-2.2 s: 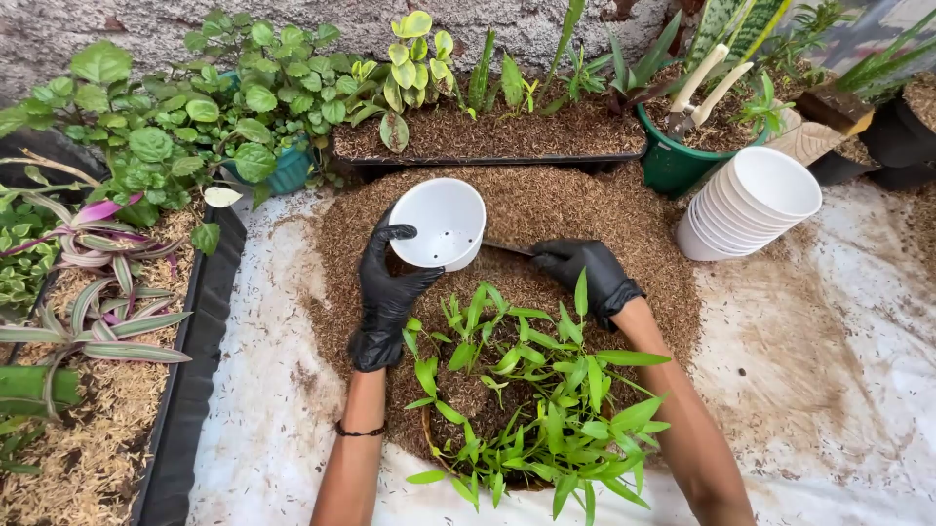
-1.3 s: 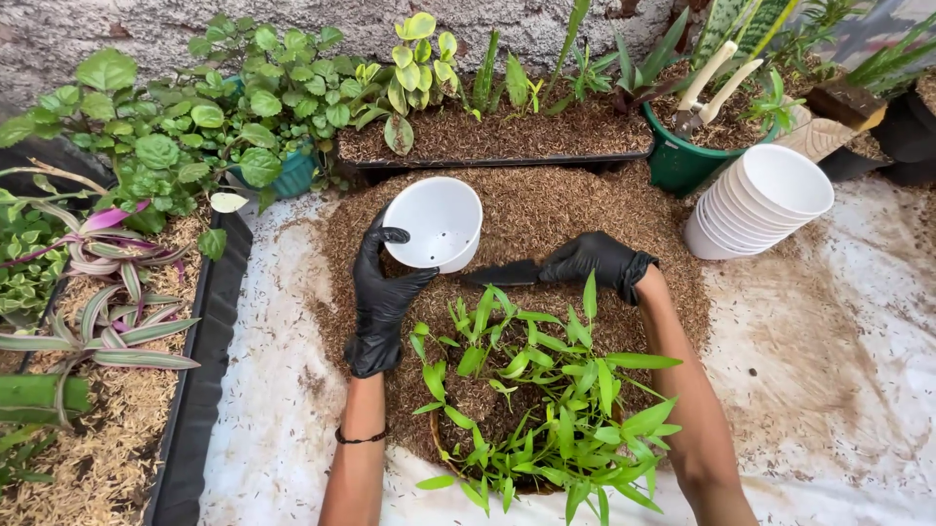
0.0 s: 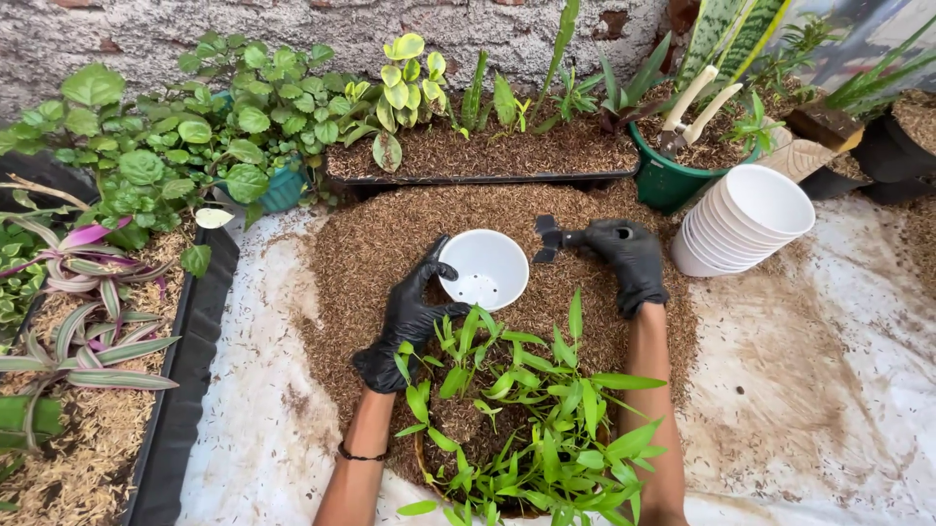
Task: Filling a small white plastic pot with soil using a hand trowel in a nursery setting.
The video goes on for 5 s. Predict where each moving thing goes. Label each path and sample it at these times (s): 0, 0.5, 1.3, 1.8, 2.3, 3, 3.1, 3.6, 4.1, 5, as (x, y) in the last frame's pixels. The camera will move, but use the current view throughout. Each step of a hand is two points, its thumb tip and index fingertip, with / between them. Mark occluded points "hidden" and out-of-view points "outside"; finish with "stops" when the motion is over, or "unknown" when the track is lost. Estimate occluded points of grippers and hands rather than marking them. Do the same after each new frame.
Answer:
black hand trowel: (554, 238) (577, 221) (597, 228) (546, 228) (550, 230) (568, 219) (568, 218) (600, 208) (577, 221) (581, 221)
left hand: (475, 302)/(451, 275) (475, 302)/(456, 272) (474, 310)/(450, 270) (485, 306)/(461, 272) (480, 306)/(464, 273) (487, 313)/(459, 261) (486, 313)/(460, 260) (489, 313)/(461, 263) (485, 312)/(460, 267) (488, 320)/(462, 254)
right hand: (581, 235)/(594, 227) (622, 210)/(625, 214) (642, 211)/(656, 216) (577, 216)/(593, 220) (586, 220)/(597, 222) (621, 211)/(630, 204) (621, 212)/(627, 207) (658, 202)/(667, 200) (618, 207)/(626, 212) (635, 215)/(635, 224)

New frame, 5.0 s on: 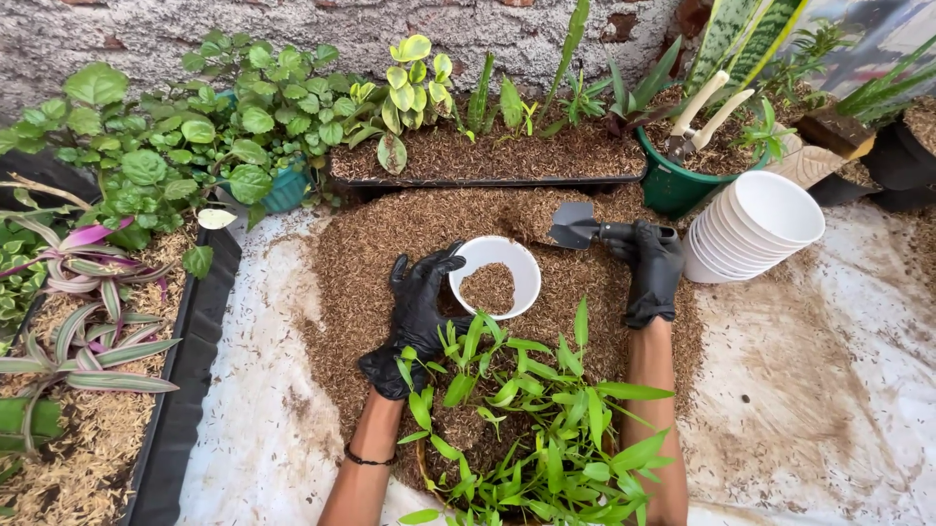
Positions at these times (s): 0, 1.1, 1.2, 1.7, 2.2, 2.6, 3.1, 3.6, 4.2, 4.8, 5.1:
black hand trowel: (588, 226) (535, 255) (555, 242) (588, 236) (571, 234) (595, 228) (565, 263) (575, 251) (547, 245) (563, 244) (577, 246)
right hand: (644, 222)/(643, 230) (566, 233)/(578, 226) (603, 222)/(612, 216) (637, 221)/(641, 230) (614, 225)/(620, 225) (652, 220)/(651, 222) (603, 274)/(595, 268) (586, 288)/(569, 281) (529, 246)/(517, 243) (533, 254)/(521, 233) (549, 247)/(532, 234)

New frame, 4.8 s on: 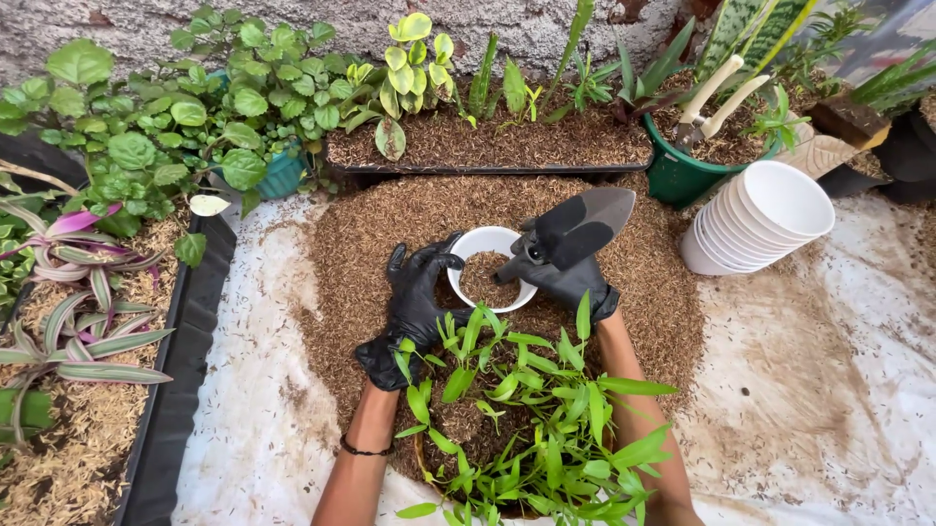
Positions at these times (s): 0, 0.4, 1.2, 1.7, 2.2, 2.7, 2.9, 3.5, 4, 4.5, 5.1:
black hand trowel: (566, 238) (580, 240) (562, 245) (557, 245) (566, 244) (578, 238) (599, 222) (645, 263) (578, 234) (585, 218) (629, 229)
right hand: (535, 249)/(523, 226) (551, 241)/(533, 227) (538, 257)/(514, 240) (539, 245)/(517, 226) (535, 244)/(525, 225) (552, 235)/(533, 218) (567, 217)/(568, 210) (673, 280)/(662, 257) (589, 244)/(592, 239) (602, 218)/(610, 214) (656, 229)/(650, 230)

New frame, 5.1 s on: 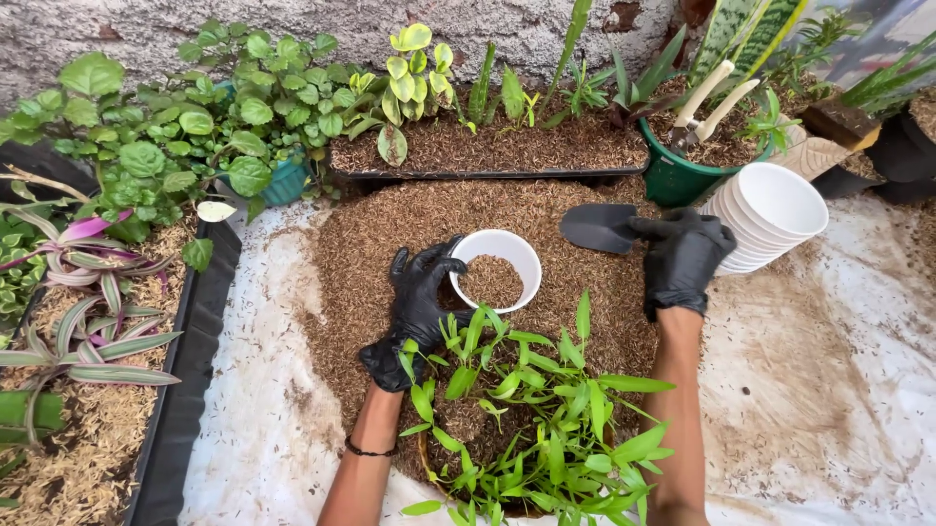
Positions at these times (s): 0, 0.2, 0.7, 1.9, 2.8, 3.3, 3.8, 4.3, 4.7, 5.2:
black hand trowel: (626, 229) (574, 228) (579, 233) (584, 239) (553, 253) (572, 250) (555, 257) (561, 255) (556, 254) (584, 249)
left hand: (491, 314)/(466, 270) (492, 314)/(465, 272) (491, 314)/(464, 271) (486, 308)/(458, 277) (487, 307)/(467, 273) (485, 302)/(469, 268) (490, 313)/(474, 261) (490, 315)/(468, 244) stops
right hand: (652, 229)/(646, 230) (598, 232)/(578, 231) (591, 239)/(595, 241) (562, 253)/(559, 261) (500, 257)/(519, 225) (516, 258)/(538, 215) (515, 268)/(539, 214) (521, 266)/(535, 219) (525, 271)/(539, 219) (545, 234)/(545, 216)

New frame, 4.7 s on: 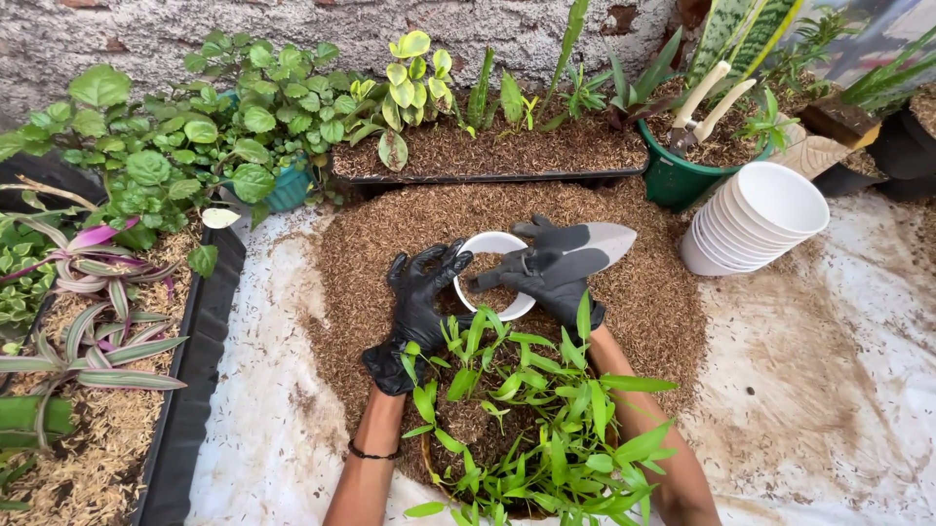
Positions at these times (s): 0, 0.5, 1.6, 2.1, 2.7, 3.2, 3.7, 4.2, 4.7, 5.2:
black hand trowel: (557, 257) (585, 252) (583, 252) (577, 250) (575, 252) (557, 259) (576, 250) (580, 251) (566, 252) (563, 256)
right hand: (526, 274)/(540, 222) (546, 237)/(546, 219) (558, 231)/(550, 223) (540, 244)/(537, 221) (527, 267)/(538, 224) (507, 272)/(518, 234) (510, 270)/(517, 246) (546, 241)/(540, 224) (534, 250)/(522, 229) (535, 252)/(521, 232)

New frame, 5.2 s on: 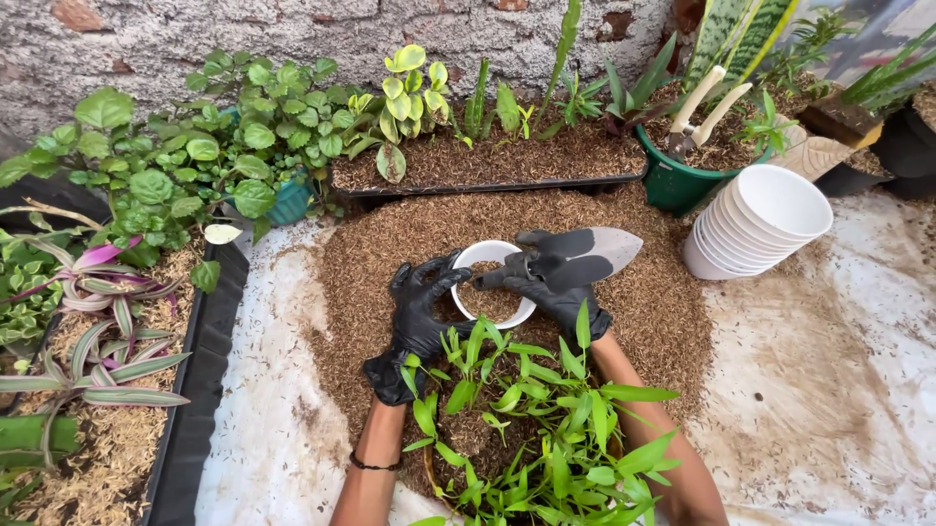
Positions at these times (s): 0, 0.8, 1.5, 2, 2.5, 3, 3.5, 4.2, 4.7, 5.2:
small white plastic pot: (494, 285) (491, 284) (491, 284) (491, 284) (491, 286) (496, 284) (493, 284) (444, 261) (440, 260) (422, 258)
black hand trowel: (562, 262) (600, 235) (635, 255) (589, 260) (581, 251) (609, 242) (630, 289) (555, 317) (586, 291) (535, 270)
left hand: (486, 323)/(468, 265) (484, 324)/(467, 267) (484, 321)/(467, 268) (487, 329)/(467, 269) (484, 325)/(460, 287) (489, 323)/(465, 286) (489, 328)/(466, 281) (459, 297)/(413, 275) (455, 290)/(409, 276) (447, 292)/(397, 282)
right hand: (533, 258)/(519, 238) (571, 235)/(552, 238) (629, 262)/(633, 267) (592, 280)/(594, 269) (602, 261)/(590, 262) (620, 253)/(614, 242) (655, 295)/(645, 280) (586, 323)/(559, 312) (594, 302)/(580, 285) (547, 294)/(539, 274)

